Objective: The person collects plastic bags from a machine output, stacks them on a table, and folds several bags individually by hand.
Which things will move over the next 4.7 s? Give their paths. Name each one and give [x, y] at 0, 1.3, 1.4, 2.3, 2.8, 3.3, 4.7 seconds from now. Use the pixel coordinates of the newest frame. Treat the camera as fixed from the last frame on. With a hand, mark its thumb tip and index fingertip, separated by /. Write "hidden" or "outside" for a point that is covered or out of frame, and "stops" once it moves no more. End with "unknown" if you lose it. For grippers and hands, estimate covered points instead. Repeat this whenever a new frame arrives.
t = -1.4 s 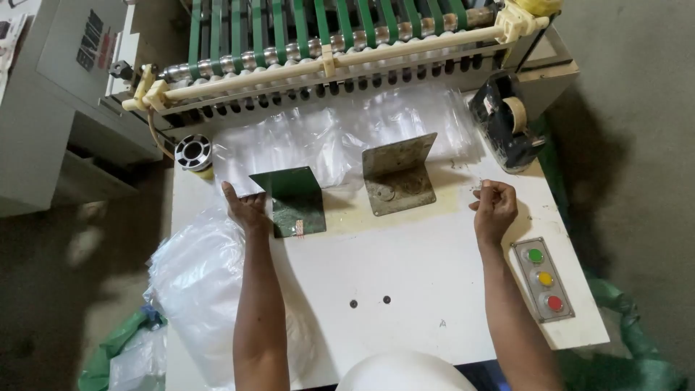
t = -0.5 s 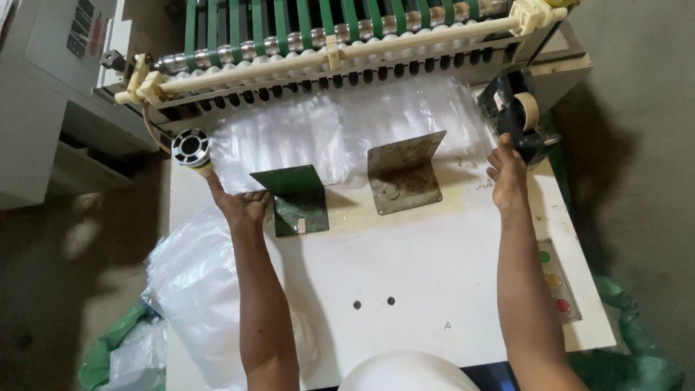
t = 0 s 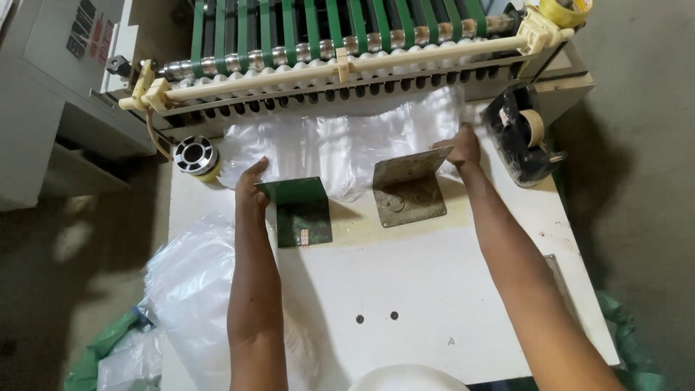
stack of clear plastic bags: [285, 152] [373, 287] [375, 315] [375, 302] [379, 313] [428, 276] [395, 310]
stack of clear plastic bags: [404, 130] [484, 235] stops
clear plastic bag: hidden hidden hidden hidden hidden [299, 313] [374, 310]
left hand: [266, 153]/[264, 169] [402, 274]/[400, 269] [360, 306]/[361, 307] [358, 290]/[359, 277] [261, 331]/[253, 332] [302, 311]/[318, 319] [361, 293]/[358, 278]
right hand: [432, 141]/[450, 141] [401, 302]/[398, 271] [405, 328]/[393, 301] [374, 310]/[371, 295] [387, 309]/[379, 288] [436, 279]/[439, 269] [427, 323]/[405, 304]

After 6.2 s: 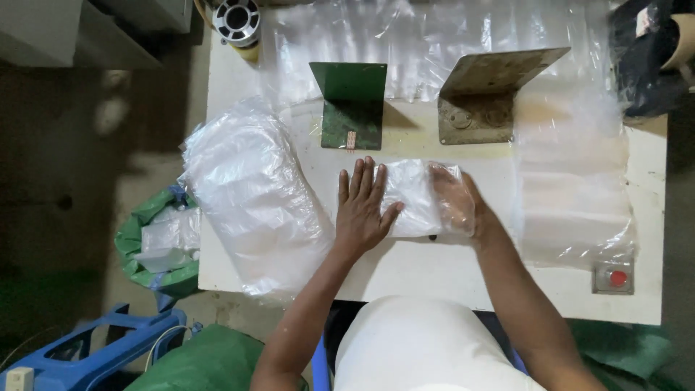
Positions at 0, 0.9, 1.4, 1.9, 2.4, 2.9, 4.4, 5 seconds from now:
stack of clear plastic bags: [407, 199] [391, 191] [357, 150] [349, 144] stops
stack of clear plastic bags: [572, 179] [572, 179] [572, 179] [563, 169] [533, 212] [483, 237] [474, 228] [633, 237]
clear plastic bag: [424, 200] [405, 190] [371, 151] [369, 144] stops
clear plastic bag: hidden hidden hidden hidden hidden hidden [260, 213] [479, 241]
left hand: [404, 203]/[384, 166] [369, 191]/[336, 169] [363, 133]/[356, 121] [440, 190]/[433, 161] [538, 198]/[515, 197] [465, 253]/[466, 250] [288, 249]/[269, 256] [458, 213]/[494, 227]
right hand: [430, 172]/[421, 173] [412, 189]/[453, 149] [424, 145]/[438, 117] [570, 155]/[613, 134] [570, 192]/[565, 184] [513, 288]/[504, 244] [477, 238]/[484, 234] [623, 253]/[644, 245]

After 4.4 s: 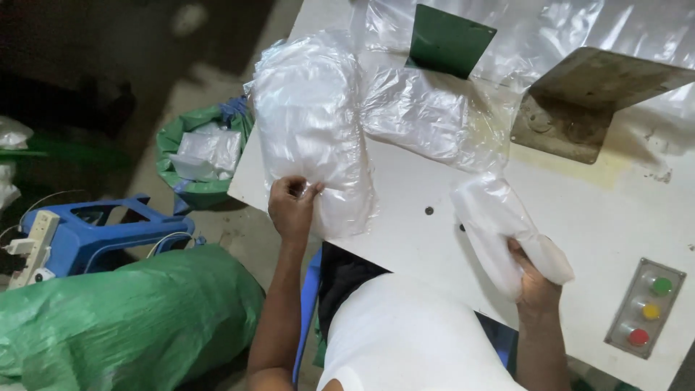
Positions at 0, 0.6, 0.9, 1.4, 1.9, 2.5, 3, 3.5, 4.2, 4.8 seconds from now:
stack of clear plastic bags: [508, 234] [674, 299] [559, 278] [560, 275] [548, 257] [574, 218] [520, 237] [542, 228] [529, 229] [532, 224]
clear plastic bag: [309, 141] [515, 239] [489, 236] [505, 228] [560, 249] [578, 207] [534, 253] [567, 242] [548, 240] [550, 238]
left hand: [323, 185]/[302, 184] [508, 204]/[540, 230] [471, 189]/[499, 220] [486, 212]/[474, 203] [508, 215]/[539, 205] [559, 310]/[566, 306] [540, 225]/[562, 206] [517, 213]/[539, 185] [454, 152]/[467, 123] [410, 105]/[403, 75]
right hand: [508, 244]/[516, 242] [656, 310]/[682, 311] [554, 329]/[566, 276] [549, 286]/[554, 278] [543, 274]/[546, 247] [616, 249]/[584, 235] [587, 230]/[573, 214] [496, 185]/[526, 153] [586, 229]/[628, 217] [443, 110]/[466, 81]

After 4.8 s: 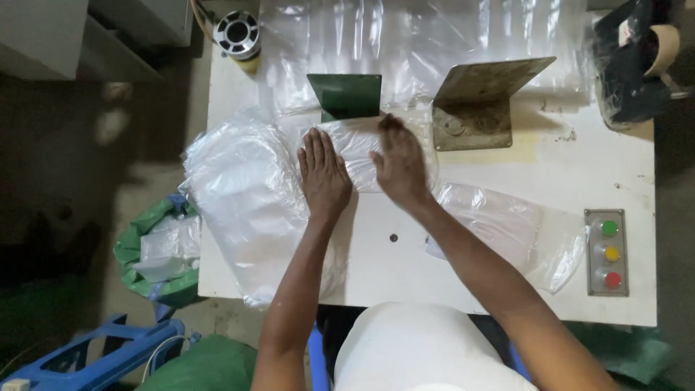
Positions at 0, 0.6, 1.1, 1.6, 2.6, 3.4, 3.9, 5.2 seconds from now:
stack of clear plastic bags: [353, 154] [364, 187] [368, 153] [365, 156] stops
stack of clear plastic bags: [486, 226] [481, 225] [476, 159] [448, 154] [459, 156] stops
clear plastic bag: [367, 154] [362, 205] [373, 172] [368, 174] [372, 178] stops
clear plastic bag: [506, 234] [504, 230] [474, 182] [451, 177] [468, 176] stops
clear plastic bag: hidden hidden hidden hidden hidden [549, 28] outside [553, 221]
left hand: [341, 157]/[325, 133] [376, 212]/[396, 193] [358, 144]/[338, 139] [384, 156]/[372, 128] [255, 89]/[280, 124] [281, 89]/[293, 112] [298, 117]/[292, 115] [523, 242]/[498, 223]
right hand: [371, 153]/[380, 122] [476, 220]/[495, 175] [487, 164]/[504, 161] [452, 153]/[462, 129] [575, 146]/[560, 146] [563, 79]/[586, 66] outside [493, 310]/[486, 288]

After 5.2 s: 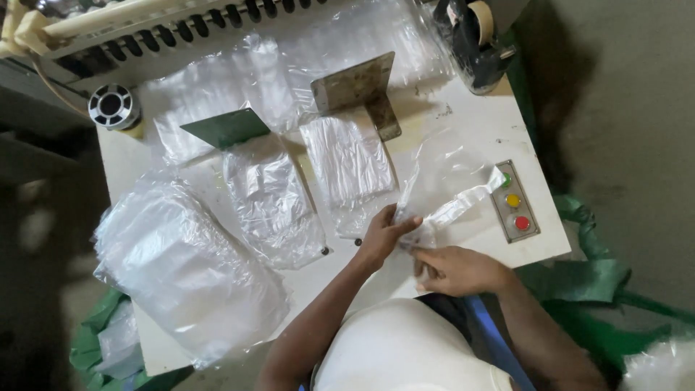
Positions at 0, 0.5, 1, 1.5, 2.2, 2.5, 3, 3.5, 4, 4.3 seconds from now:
clear plastic bag: [445, 190] [404, 237] [404, 237] [404, 237] [457, 197] [458, 153] stops
stack of clear plastic bags: [217, 103] [217, 103] [221, 94] [58, 110] [262, 287] [326, 245] [343, 316] [375, 367] [388, 304] [373, 294]
stack of clear plastic bags: [364, 52] [364, 52] [370, 42] [468, 153] [483, 166] stops
left hand: [426, 217]/[410, 206] [241, 205]/[226, 211] [209, 109]/[204, 120] [94, 149]/[54, 163] [250, 305]/[244, 267] [307, 243]/[307, 220] [333, 353]/[321, 379] [329, 319]/[326, 289] [362, 304]/[367, 287] [332, 296]/[322, 263]
right hand: [422, 287]/[414, 269] [445, 63]/[464, 72] [396, 59]/[412, 55] [463, 247]/[452, 174] [466, 177]/[459, 156] [407, 216]/[363, 219] [425, 289]/[411, 243] [388, 355]/[336, 345] [409, 296]/[413, 273] [392, 329]/[386, 275]

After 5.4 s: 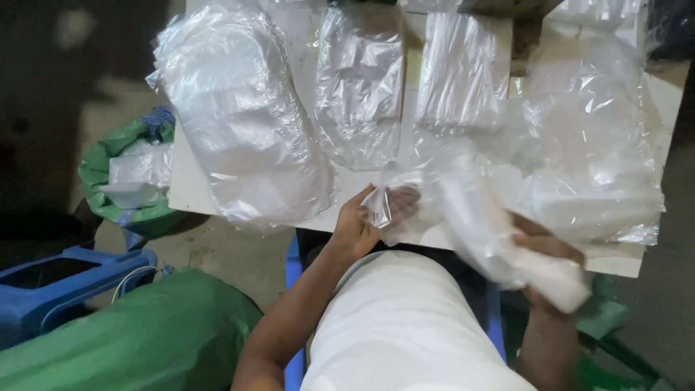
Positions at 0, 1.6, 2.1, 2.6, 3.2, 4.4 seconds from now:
clear plastic bag: [581, 119] [581, 119] [581, 119] [581, 119] [581, 119] [581, 163]
stack of clear plastic bags: [505, 234] [434, 181] [424, 179] [423, 209] [415, 204] [415, 204]
stack of clear plastic bags: [592, 147] [592, 147] [592, 147] [592, 147] [592, 147] [577, 184]
clear plastic bag: [407, 201] [441, 179] [442, 189] [446, 212] stops
left hand: [372, 183]/[410, 188] [487, 253]/[491, 243] [479, 274]/[481, 262] [417, 207]/[426, 171] [471, 166]/[509, 149] [572, 177]/[525, 151]
right hand: [542, 283]/[522, 246] [469, 195]/[466, 190] [469, 183]/[440, 202] [482, 207]/[500, 169] [636, 170]/[645, 142] [598, 179]/[600, 165]

